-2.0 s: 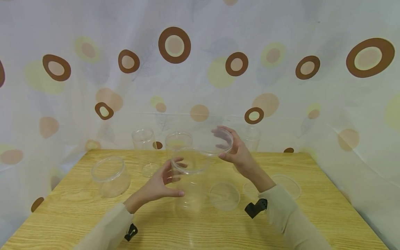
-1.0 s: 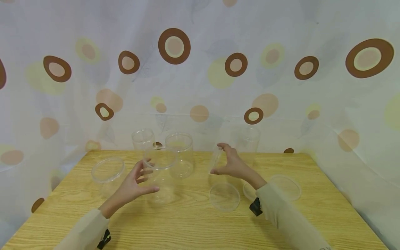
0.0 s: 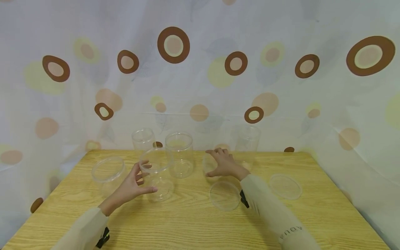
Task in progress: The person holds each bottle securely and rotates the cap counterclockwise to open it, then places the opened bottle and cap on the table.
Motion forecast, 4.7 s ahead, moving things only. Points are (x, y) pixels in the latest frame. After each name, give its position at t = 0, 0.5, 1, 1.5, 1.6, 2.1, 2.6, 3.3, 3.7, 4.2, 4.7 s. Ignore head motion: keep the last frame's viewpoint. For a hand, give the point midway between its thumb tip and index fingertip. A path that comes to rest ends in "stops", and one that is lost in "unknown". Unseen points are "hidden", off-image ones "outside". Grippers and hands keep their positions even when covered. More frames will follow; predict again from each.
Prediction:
left hand: (159, 172) (158, 172) (156, 171) (151, 161) (150, 158) (160, 146) (192, 146) (222, 153) (231, 151) (237, 149) (242, 148)
right hand: (210, 161) (208, 168) (209, 167) (212, 151) (213, 147) (228, 132) (247, 126) (258, 130) stops

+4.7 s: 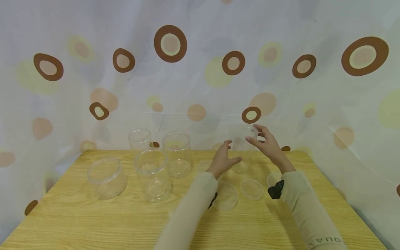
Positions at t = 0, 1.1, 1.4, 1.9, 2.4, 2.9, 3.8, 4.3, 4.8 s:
tall narrow clear plastic jar: (242, 151) (240, 150) (235, 152) (224, 161) (215, 167) (209, 174) (204, 182) (203, 184) (200, 180)
small clear plastic lid: (246, 131) (243, 128) (239, 129) (230, 135) (220, 140) (213, 147) (207, 153) (206, 155) (203, 152)
left hand: (239, 148) (240, 144) (236, 145) (228, 150) (219, 157) (213, 164) (208, 169) (208, 170) (204, 168)
right hand: (253, 131) (250, 129) (246, 130) (237, 135) (228, 140) (219, 146) (212, 153) (212, 153) (214, 150)

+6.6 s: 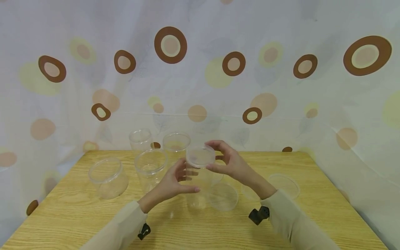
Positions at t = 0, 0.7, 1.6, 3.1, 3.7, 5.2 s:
tall narrow clear plastic jar: (199, 182) (197, 181) (198, 186) (197, 180) (197, 181) (195, 174)
small clear plastic lid: (201, 155) (198, 153) (201, 158) (198, 154) (199, 154) (219, 140)
right hand: (210, 154) (211, 151) (211, 154) (209, 152) (206, 153) (225, 140)

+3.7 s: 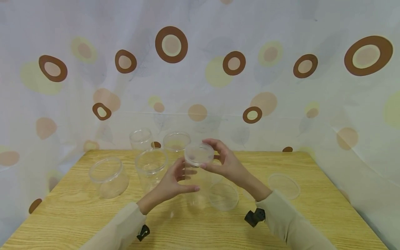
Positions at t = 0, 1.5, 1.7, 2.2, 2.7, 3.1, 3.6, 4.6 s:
tall narrow clear plastic jar: (198, 181) (195, 174) stops
small clear plastic lid: (199, 153) (219, 140) (224, 142) (232, 149) (238, 153) (241, 158) (244, 166) (245, 169)
right hand: (206, 152) (225, 140) (230, 141) (237, 146) (241, 151) (243, 154) (245, 161) (241, 166)

